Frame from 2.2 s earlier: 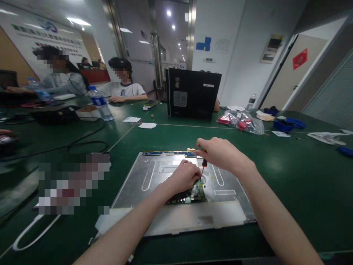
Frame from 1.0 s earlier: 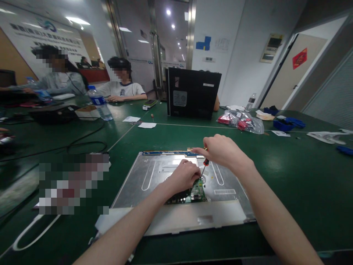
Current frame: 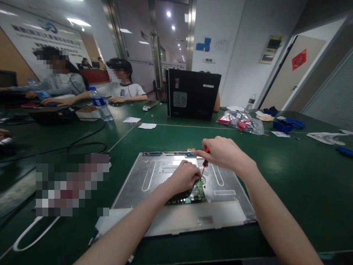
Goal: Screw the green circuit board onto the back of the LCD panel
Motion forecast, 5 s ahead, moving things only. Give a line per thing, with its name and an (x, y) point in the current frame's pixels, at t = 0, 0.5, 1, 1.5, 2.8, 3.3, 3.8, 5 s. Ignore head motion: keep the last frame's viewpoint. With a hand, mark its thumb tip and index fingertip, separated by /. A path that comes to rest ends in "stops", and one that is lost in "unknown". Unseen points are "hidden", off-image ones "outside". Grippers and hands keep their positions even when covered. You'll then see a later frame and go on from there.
right hand: (196, 153)/(207, 153) (198, 153)/(208, 154) (200, 154)/(207, 153) (202, 155)/(205, 152) (203, 154)/(205, 152) (206, 155)/(206, 152) (202, 156)/(205, 153) (201, 156)/(205, 153)

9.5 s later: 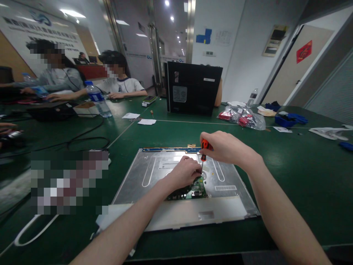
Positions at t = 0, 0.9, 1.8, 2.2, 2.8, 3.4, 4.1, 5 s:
orange and black screwdriver: (204, 156) (204, 156) (232, 157) (248, 174) (250, 195) (248, 197) (245, 199) (244, 200)
left hand: (198, 174)/(199, 177) (198, 174)/(199, 177) (204, 179)/(204, 181) (205, 178)/(206, 184) (203, 192)/(206, 196) (202, 191)/(206, 194) (205, 191)/(206, 195) (200, 193)/(205, 197)
right hand: (202, 152)/(205, 146) (204, 151)/(204, 147) (234, 153)/(237, 153) (252, 171)/(254, 171) (257, 195)/(257, 192) (255, 197)/(255, 194) (252, 198)/(252, 197) (252, 199)/(251, 196)

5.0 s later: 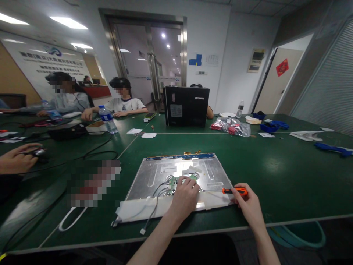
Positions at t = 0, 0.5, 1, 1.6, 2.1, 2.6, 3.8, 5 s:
orange and black screwdriver: (228, 191) (228, 191) (221, 174) (211, 167) (212, 166) (205, 170) (201, 170) (200, 169)
right hand: (232, 189)/(234, 189) (232, 189)/(233, 189) (222, 171)/(226, 169) (209, 158)/(216, 155) (211, 158)/(212, 158) (202, 164)/(204, 162) (197, 170)/(198, 159) (197, 169)/(197, 157)

